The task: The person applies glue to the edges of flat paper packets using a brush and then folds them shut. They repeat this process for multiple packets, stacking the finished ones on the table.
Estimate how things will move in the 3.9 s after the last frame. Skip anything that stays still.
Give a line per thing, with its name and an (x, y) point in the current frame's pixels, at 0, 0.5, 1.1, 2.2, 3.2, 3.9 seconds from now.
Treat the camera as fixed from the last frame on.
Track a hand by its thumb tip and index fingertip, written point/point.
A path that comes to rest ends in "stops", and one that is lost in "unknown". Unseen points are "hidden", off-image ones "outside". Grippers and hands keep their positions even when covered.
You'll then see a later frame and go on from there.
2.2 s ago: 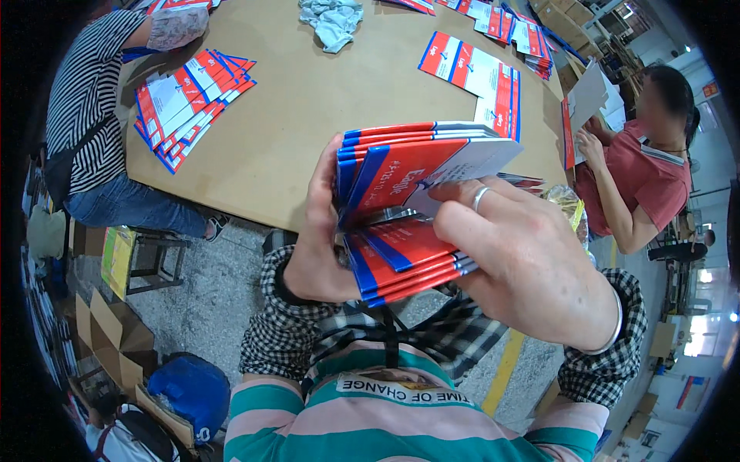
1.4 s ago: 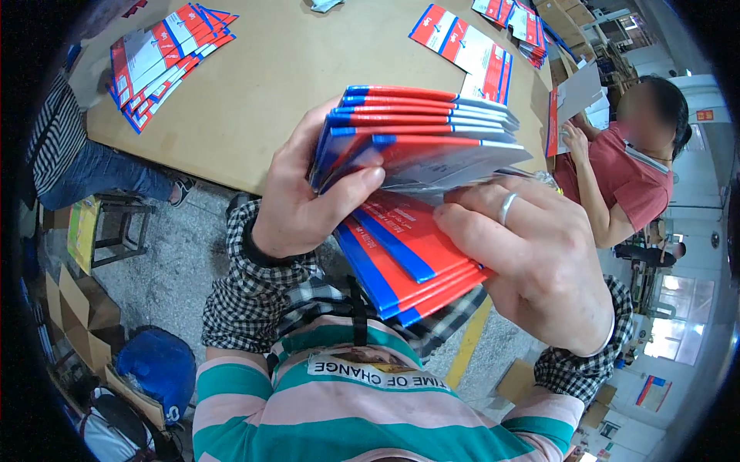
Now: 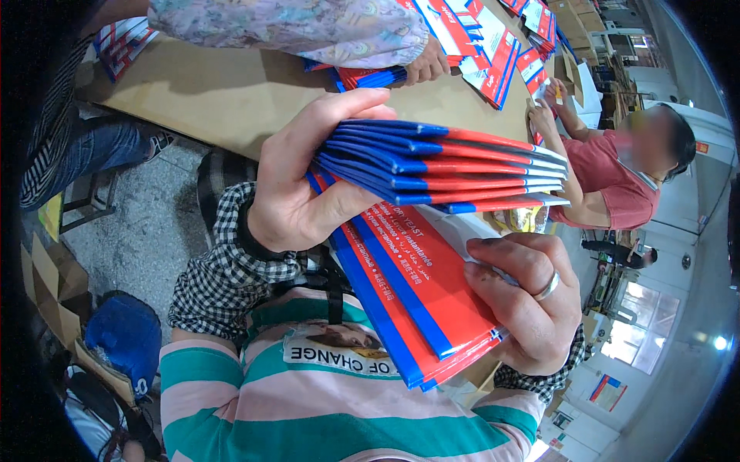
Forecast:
stack of flat red, white and blue Eagle cartons: (425, 219) (426, 228) (425, 133) (191, 96) (165, 113) (200, 95)
large thick pile of flat Eagle cartons: (428, 32) (428, 32) (428, 32) (428, 32) outside outside
left hand: (388, 192)/(371, 91) (381, 199)/(369, 103) (399, 190)/(354, 69) (84, 185)/(92, 162) (101, 167)/(111, 157) (129, 137)/(136, 130)
right hand: (476, 313)/(479, 274) (478, 299)/(483, 263) (424, 234)/(544, 71) (419, 130)/(400, 124) (303, 42)/(309, 35) (319, 58)/(324, 52)

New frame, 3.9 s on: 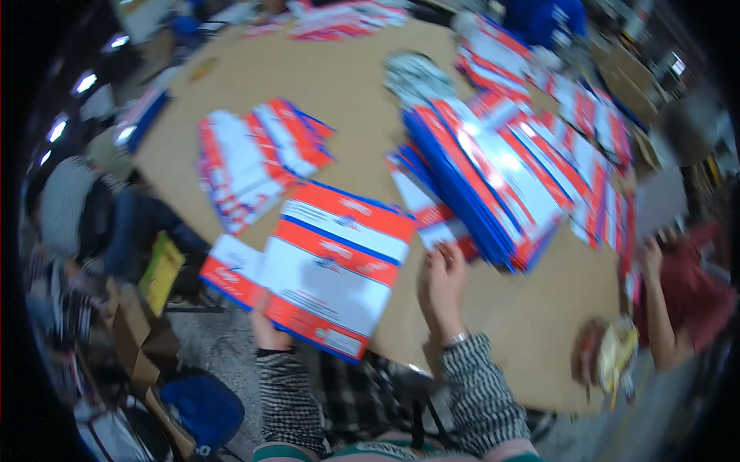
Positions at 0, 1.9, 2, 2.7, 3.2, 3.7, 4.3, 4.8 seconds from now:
stack of flat red, white and blue Eagle cartons: (330, 268) (363, 290) (369, 288) (370, 282) (377, 292) (341, 238) (361, 282) (357, 252)
left hand: (264, 292)/(267, 283) (322, 256)/(321, 250) (326, 247)/(316, 237) (314, 256)/(312, 253) (325, 271)/(326, 262) (303, 304)/(290, 281) (318, 297)/(321, 289) (318, 273)/(331, 282)
right hand: (437, 251)/(441, 242) (449, 269)/(452, 262) (444, 281)/(449, 274) (441, 286)/(447, 278) (453, 285)/(449, 283) (471, 262)/(470, 248) (450, 252)/(470, 230) (531, 253)/(507, 254)

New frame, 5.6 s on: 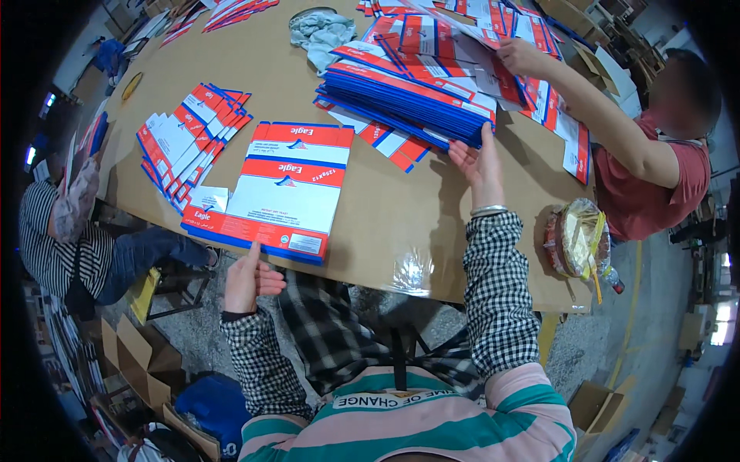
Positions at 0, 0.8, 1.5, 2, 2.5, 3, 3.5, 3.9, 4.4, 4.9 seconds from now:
yellow-handled glue brush: (595, 283) (595, 283) (595, 283) (595, 283) (595, 283) (595, 283) (595, 283) (595, 283) (616, 266) (582, 227)
left hand: (253, 241)/(265, 268) (392, 271)/(390, 276) (396, 267)/(397, 267) (407, 254)/(401, 258) (410, 258)/(406, 260) (346, 256)/(355, 251) (388, 270)/(373, 252) (416, 284)/(408, 237) (416, 286)/(411, 236) (416, 273)/(414, 242)
right hand: (483, 124)/(469, 136) (465, 130)/(480, 114) (490, 114)/(486, 115) (515, 92)/(507, 89) (550, 110)/(532, 99) (522, 307)/(517, 290) (526, 304)/(515, 307) (605, 284)/(593, 286) (625, 266)/(623, 261) (591, 217)/(590, 215)

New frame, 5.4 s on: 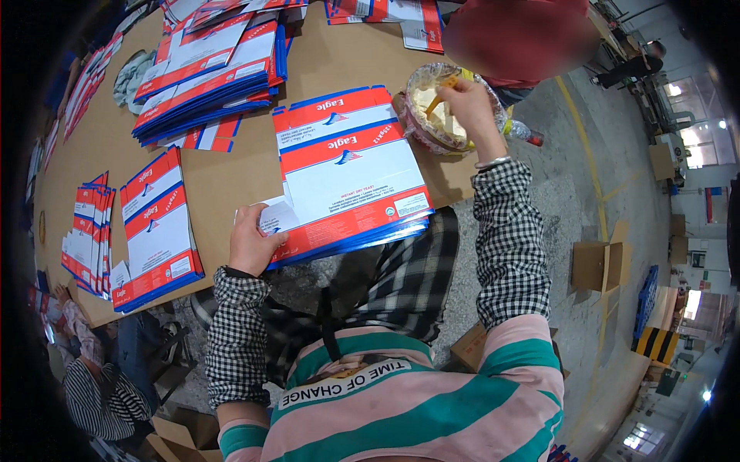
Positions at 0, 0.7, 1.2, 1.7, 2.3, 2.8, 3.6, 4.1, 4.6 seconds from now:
yellow-handled glue brush: (442, 95) (467, 91) (347, 179) (336, 188) (332, 196) stops
left hand: (282, 237)/(265, 210) (267, 208)/(261, 217) (272, 211)/(266, 215) (269, 232)/(264, 219) stops
right hand: (440, 88)/(442, 89) (482, 78)/(479, 83) (374, 152)/(362, 156) (352, 160)/(343, 166) (339, 167)/(334, 173) (340, 169)/(333, 173) (341, 180)/(333, 180) stops

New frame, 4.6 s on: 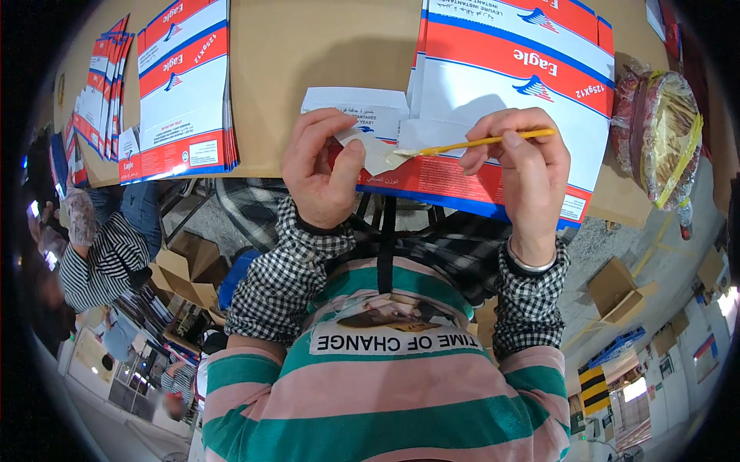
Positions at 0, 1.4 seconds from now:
right hand: (516, 131)/(501, 124) (502, 117)/(492, 113)

